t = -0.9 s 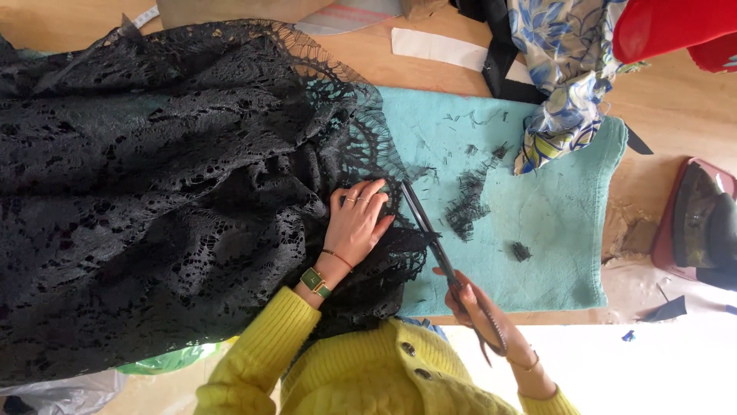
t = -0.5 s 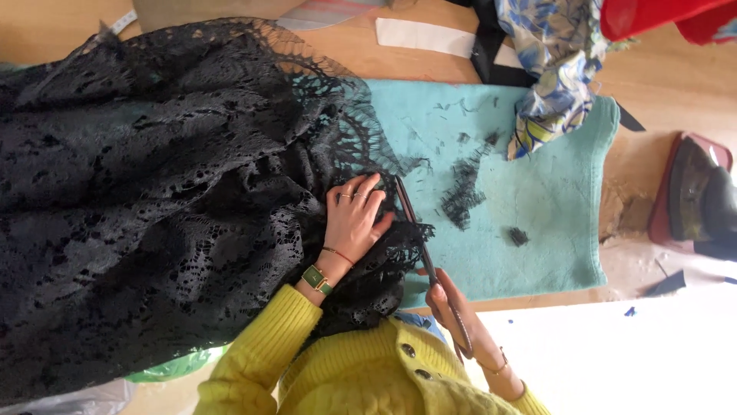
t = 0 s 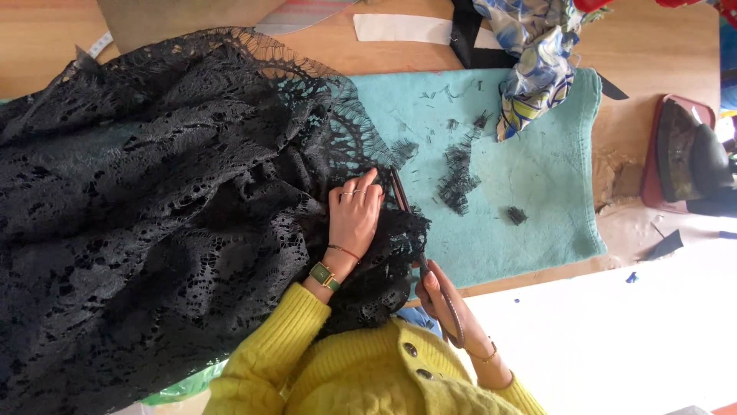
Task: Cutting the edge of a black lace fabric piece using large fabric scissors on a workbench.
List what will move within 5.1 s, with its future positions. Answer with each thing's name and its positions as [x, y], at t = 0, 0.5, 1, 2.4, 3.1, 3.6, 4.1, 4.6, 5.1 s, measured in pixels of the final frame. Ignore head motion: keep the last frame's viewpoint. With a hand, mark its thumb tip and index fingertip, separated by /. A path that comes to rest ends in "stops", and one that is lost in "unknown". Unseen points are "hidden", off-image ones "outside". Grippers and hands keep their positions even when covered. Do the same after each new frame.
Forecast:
large fabric scissors: [423, 263] [421, 264] [440, 258] [461, 232] [468, 227] [470, 217] [461, 217] [468, 213] [471, 207]
right hand: [427, 272]/[412, 277] [429, 269]/[417, 284] [456, 270]/[425, 271] [471, 236]/[452, 253] [473, 232]/[461, 246] [475, 221]/[482, 243] [469, 219]/[453, 237] [469, 214]/[471, 236] [466, 207]/[478, 226]

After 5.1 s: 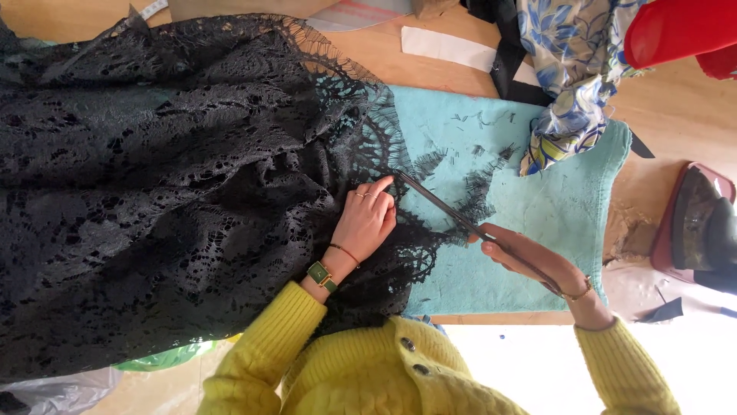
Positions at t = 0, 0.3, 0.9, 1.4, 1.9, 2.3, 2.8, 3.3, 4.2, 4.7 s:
large fabric scissors: [484, 236] [478, 234] [476, 232] [448, 261] [400, 262] [384, 256] [380, 256] [387, 244] [393, 241] [394, 240]
black lace fabric: [203, 196] [203, 197] [202, 198] [201, 203] [187, 193] [178, 184] [176, 173] [179, 169] stops
left hand: [391, 210]/[386, 210] [389, 212]/[385, 211] [387, 211]/[384, 212] [369, 196]/[367, 197] [352, 180]/[349, 188] stops
right hand: [478, 236]/[487, 256] [476, 233]/[484, 255] [470, 239]/[463, 238] [466, 270]/[438, 286] [406, 270]/[383, 283] [380, 261]/[387, 257] [387, 260]/[371, 253] [389, 245]/[382, 245] [396, 245]/[390, 246] [391, 241]/[386, 245]

